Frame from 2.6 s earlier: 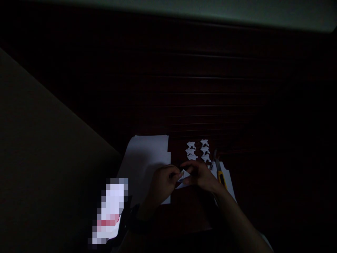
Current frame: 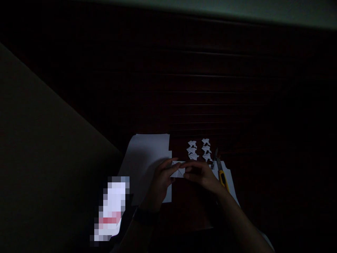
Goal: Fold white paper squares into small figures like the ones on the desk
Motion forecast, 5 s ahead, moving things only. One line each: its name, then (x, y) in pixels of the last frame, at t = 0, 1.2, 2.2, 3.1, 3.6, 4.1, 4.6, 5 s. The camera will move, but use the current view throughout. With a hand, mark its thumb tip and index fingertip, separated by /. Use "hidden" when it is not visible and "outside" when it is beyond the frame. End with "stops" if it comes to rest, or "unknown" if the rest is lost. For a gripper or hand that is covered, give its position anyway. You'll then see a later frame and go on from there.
left hand: (179, 165)/(179, 159) (178, 164)/(178, 163) (180, 164)/(178, 161) (180, 165)/(178, 161) (184, 166)/(182, 160) (185, 167)/(183, 161) (188, 171)/(185, 162) (188, 172)/(184, 162)
right hand: (186, 177)/(182, 168) (187, 176)/(182, 167) (184, 173)/(185, 170) (184, 176)/(185, 170) (187, 166)/(187, 166) (189, 162)/(189, 164) (189, 163)/(190, 165) (188, 165)/(189, 163)

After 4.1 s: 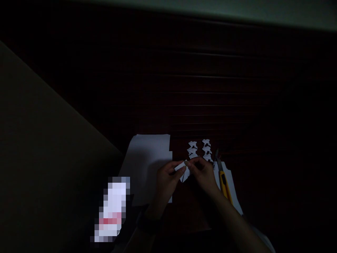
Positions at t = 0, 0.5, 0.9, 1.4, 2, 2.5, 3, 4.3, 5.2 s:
partly folded white paper square: (183, 170) (182, 170) (182, 171) (183, 172) (184, 175) (185, 178) (186, 181) (185, 168) (186, 163)
left hand: (185, 168)/(184, 162) (189, 172)/(185, 163) (188, 172)/(185, 163) (189, 174)/(186, 164) (191, 177)/(188, 167) (190, 180)/(187, 166) (191, 183)/(188, 167) (184, 167)/(180, 160) (186, 167)/(184, 163)
right hand: (189, 162)/(189, 164) (190, 163)/(190, 166) (188, 165)/(189, 164) (188, 170)/(190, 164) (189, 173)/(192, 165) (187, 174)/(190, 168) (188, 173)/(190, 167) (189, 168)/(190, 161) (189, 167)/(192, 160)

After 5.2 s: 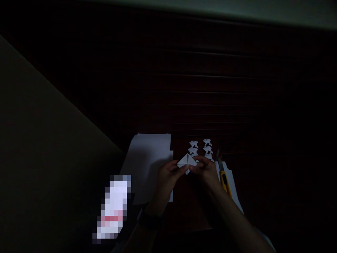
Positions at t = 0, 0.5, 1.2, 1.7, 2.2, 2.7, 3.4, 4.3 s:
left hand: (187, 167)/(185, 162) (186, 167)/(182, 158) (186, 170)/(180, 161) (184, 169)/(178, 158) (181, 166)/(178, 158) (181, 166)/(177, 159) (181, 164)/(183, 164) (181, 165)/(180, 162)
right hand: (190, 167)/(193, 160) (190, 170)/(189, 156) (191, 168)/(192, 157) (190, 169)/(192, 161) (193, 163)/(192, 160) (193, 160)/(188, 163) (188, 166)/(189, 161) (189, 167)/(187, 164)

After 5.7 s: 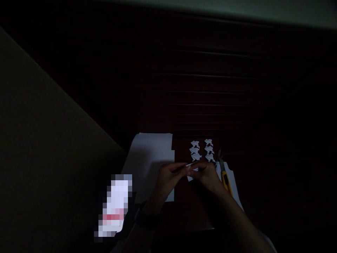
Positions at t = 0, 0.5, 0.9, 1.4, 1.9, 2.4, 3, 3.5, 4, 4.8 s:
left hand: (188, 168)/(189, 166) (187, 167)/(188, 165) (186, 166)/(186, 164) (188, 168)/(187, 163) (188, 171)/(185, 166) (188, 171)/(185, 167) (187, 171)/(185, 167) (190, 174)/(186, 169) (190, 173)/(190, 179) (191, 176)/(193, 184)
right hand: (188, 172)/(188, 172) (189, 170)/(189, 167) (189, 171)/(191, 162) (190, 171)/(192, 162) (190, 173)/(192, 162) (190, 174)/(191, 163) (190, 176)/(191, 164) (192, 177)/(192, 163) (193, 181)/(192, 164) (191, 188)/(187, 168)

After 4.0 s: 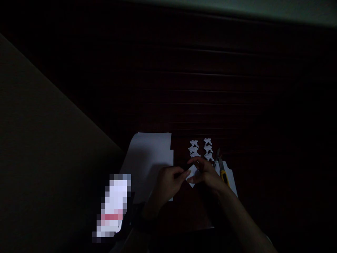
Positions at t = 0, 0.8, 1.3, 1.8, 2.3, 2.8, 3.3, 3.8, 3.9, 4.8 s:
partly folded white paper square: (193, 174) (193, 175) (194, 177) (193, 178) (191, 177) (192, 177) (188, 170) (187, 168) stops
left hand: (189, 172)/(188, 178) (189, 176)/(192, 184) (191, 179)/(194, 186) (188, 177)/(191, 183) (185, 175)/(189, 182) (187, 172)/(186, 181) (183, 166)/(180, 176) (184, 164)/(183, 171) (183, 164)/(183, 171) (181, 162)/(183, 168)
right hand: (191, 181)/(191, 164) (190, 187)/(186, 168) (191, 188)/(186, 174) (191, 188)/(188, 172) (190, 183)/(187, 170) (190, 177)/(189, 165) (193, 170)/(193, 160) (192, 167)/(193, 160) (192, 168)/(192, 160) (192, 165)/(193, 156)

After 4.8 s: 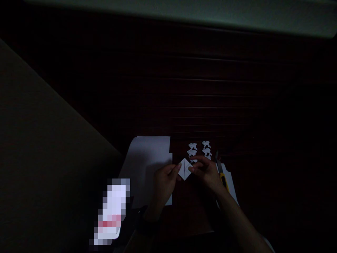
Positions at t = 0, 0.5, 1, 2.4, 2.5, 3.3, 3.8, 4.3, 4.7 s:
partly folded white paper square: (185, 169) (179, 169) (180, 172) (181, 175) (180, 175) (181, 173) (182, 174) (183, 185) (183, 183)
left hand: (180, 165)/(182, 172) (181, 167)/(179, 162) (183, 168)/(181, 165) (187, 176)/(185, 171) (186, 175)/(185, 171) (186, 172)/(186, 168) (187, 174)/(186, 167) (187, 182)/(188, 173) (187, 178)/(185, 168)
right hand: (191, 168)/(192, 159) (189, 173)/(185, 167) (188, 175)/(186, 172) (189, 172)/(187, 174) (188, 172)/(186, 174) (189, 168)/(189, 170) (190, 168)/(192, 166) (190, 176)/(188, 174) (188, 171)/(188, 166)

